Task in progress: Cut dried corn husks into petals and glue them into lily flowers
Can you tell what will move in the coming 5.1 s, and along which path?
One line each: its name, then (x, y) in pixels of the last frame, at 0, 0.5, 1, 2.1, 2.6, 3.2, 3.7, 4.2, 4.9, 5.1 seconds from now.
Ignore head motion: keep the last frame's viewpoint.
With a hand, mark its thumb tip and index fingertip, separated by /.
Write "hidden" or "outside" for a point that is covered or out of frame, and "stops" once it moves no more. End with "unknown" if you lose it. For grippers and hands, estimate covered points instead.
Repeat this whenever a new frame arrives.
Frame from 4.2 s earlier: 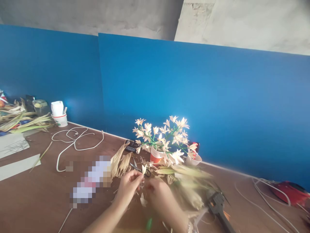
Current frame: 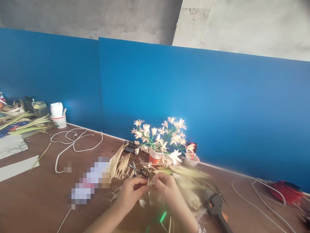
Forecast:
small corn husk lily flower: (150, 184) (149, 183) (148, 183) (148, 180) (151, 177) (146, 179) (143, 176) (147, 182) (149, 188) (151, 194)
left hand: (148, 186)/(150, 188) (151, 188)/(148, 194) (152, 188)/(148, 193) (150, 186)/(145, 193) (151, 186)/(148, 183) (144, 184)/(147, 185) (145, 180)/(143, 190) (148, 186)/(145, 197) (149, 192)/(147, 203) (151, 199)/(151, 210)
right hand: (153, 180)/(154, 187) (153, 181)/(153, 186) (149, 178)/(149, 187) (151, 177)/(154, 185) (153, 172)/(156, 182) (148, 174)/(151, 187) (146, 177)/(149, 186) (149, 180)/(150, 183) (150, 182)/(152, 185) (152, 189)/(152, 191)

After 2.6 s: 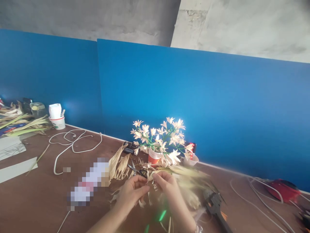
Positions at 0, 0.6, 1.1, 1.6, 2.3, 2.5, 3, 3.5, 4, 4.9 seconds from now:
small corn husk lily flower: (150, 177) (145, 179) (142, 176) (146, 183) (148, 188) (150, 194) (149, 185) (149, 187) (151, 182) (148, 176)
left hand: (150, 186)/(147, 184) (144, 185)/(146, 185) (144, 181)/(142, 191) (147, 186)/(144, 197) (148, 192)/(147, 203) (150, 199)/(151, 210) (147, 190)/(145, 201) (149, 192)/(149, 198) (152, 187)/(150, 192) (149, 182)/(146, 188)
right hand: (152, 173)/(156, 182) (147, 175)/(151, 187) (146, 177)/(148, 186) (148, 180)/(150, 183) (150, 182)/(151, 186) (151, 189)/(152, 191) (153, 174)/(153, 178) (148, 182)/(151, 187) (151, 174)/(151, 189) (178, 185)/(185, 195)

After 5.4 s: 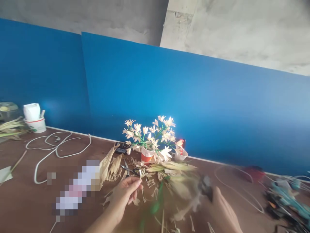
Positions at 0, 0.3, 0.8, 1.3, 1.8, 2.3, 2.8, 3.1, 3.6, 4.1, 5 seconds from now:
small corn husk lily flower: (141, 174) (141, 174) (141, 173) (141, 173) (141, 172) (141, 172) (141, 173) (141, 173) (141, 173) (135, 169) (134, 168)
black hot glue gun: (209, 192) (162, 193) (150, 189) (150, 190) (150, 190) (150, 190) (150, 190) (150, 190) (154, 187) (169, 188) (201, 189)
left hand: (142, 181)/(141, 184) (142, 179)/(140, 184) (141, 178)/(139, 184) (141, 177)/(140, 184) (141, 177)/(139, 184) (141, 178)/(139, 184) (141, 178)/(140, 184) (141, 178)/(140, 184) (141, 179)/(140, 184) (137, 175)/(136, 180) (135, 174)/(135, 178)
right hand: (205, 196)/(204, 193) (154, 196)/(159, 202) (149, 192)/(151, 197) (149, 194)/(151, 198) (149, 192)/(152, 198) (149, 192)/(152, 199) (149, 193)/(153, 199) (149, 194)/(153, 200) (148, 190)/(152, 196) (179, 199)/(176, 200) (143, 198)/(137, 199)

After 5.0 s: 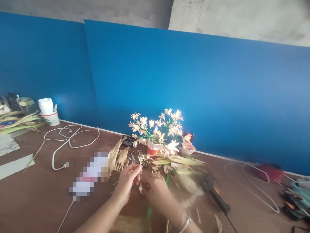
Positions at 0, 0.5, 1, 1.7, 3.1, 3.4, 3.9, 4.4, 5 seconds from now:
small corn husk lily flower: (141, 161) (141, 161) (146, 170) (147, 171) (140, 159) (140, 159) (142, 162) (144, 163) (145, 169)
cut corn husk petal: (141, 189) (141, 189) (141, 189) (141, 189) (141, 189) (141, 189) (150, 170) (150, 167) (146, 171)
left hand: (142, 166)/(142, 169) (143, 166)/(142, 171) (145, 172)/(145, 178) (149, 175)/(148, 179) (141, 165)/(140, 169) (141, 165)/(140, 169) (142, 167)/(141, 172) (143, 169)/(143, 174) (144, 172)/(144, 176)
right hand: (149, 189)/(144, 189) (151, 175)/(146, 178) (153, 172)/(149, 174) (153, 173)/(149, 175) (150, 185)/(145, 187) (147, 192)/(141, 192) (149, 172)/(150, 172) (151, 170)/(152, 170) (152, 171)/(147, 172)

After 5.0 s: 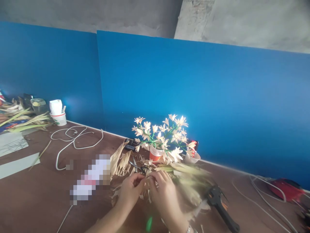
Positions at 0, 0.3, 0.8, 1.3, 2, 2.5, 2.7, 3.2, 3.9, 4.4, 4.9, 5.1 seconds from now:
small corn husk lily flower: (146, 176) (146, 178) (147, 178) (148, 177) (149, 175) (149, 180) (148, 181) (146, 182) (145, 176) (146, 177) (146, 177) (138, 166)
left hand: (145, 179)/(145, 183) (145, 180)/(146, 185) (145, 183)/(147, 185) (146, 183)/(148, 186) (148, 178)/(148, 181) (149, 183)/(150, 180) (146, 185)/(148, 179) (147, 183)/(149, 186) (143, 178)/(146, 181) (142, 180)/(145, 186) (143, 180)/(145, 186) (142, 170)/(142, 175)
right hand: (153, 178)/(148, 179) (152, 179)/(149, 182) (153, 179)/(150, 181) (154, 179)/(151, 179) (159, 168)/(155, 175) (154, 176)/(157, 183) (154, 176)/(155, 183) (151, 178)/(153, 186) (147, 178)/(152, 192) (144, 184)/(147, 195) (144, 183)/(146, 194) (152, 176)/(148, 180)

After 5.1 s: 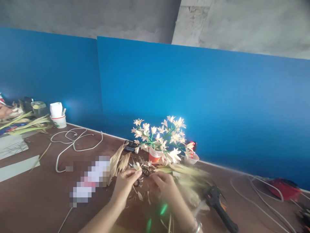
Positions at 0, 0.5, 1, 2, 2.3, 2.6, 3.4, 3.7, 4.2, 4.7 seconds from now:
small corn husk lily flower: (137, 167) (137, 157) (140, 152) (147, 162) (148, 163) (148, 163) (146, 164) (145, 164) (136, 165) (133, 166)
black-handled scissors: (139, 173) (138, 172) (143, 174) (154, 178) (156, 179) (156, 179) hidden hidden hidden hidden
left hand: (141, 171)/(141, 176) (138, 160)/(138, 161) (144, 158)/(143, 157) (148, 167)/(145, 167) (149, 168)/(145, 167) (148, 168)/(145, 167) (144, 170)/(141, 173) (145, 169)/(141, 172) (137, 171)/(132, 172) (133, 172)/(127, 172)
right hand: (151, 177)/(148, 181) (141, 177)/(139, 168) (162, 188)/(155, 183) (162, 187)/(155, 186) (163, 188)/(155, 187) (163, 189)/(155, 187) (161, 208)/(154, 210) unknown

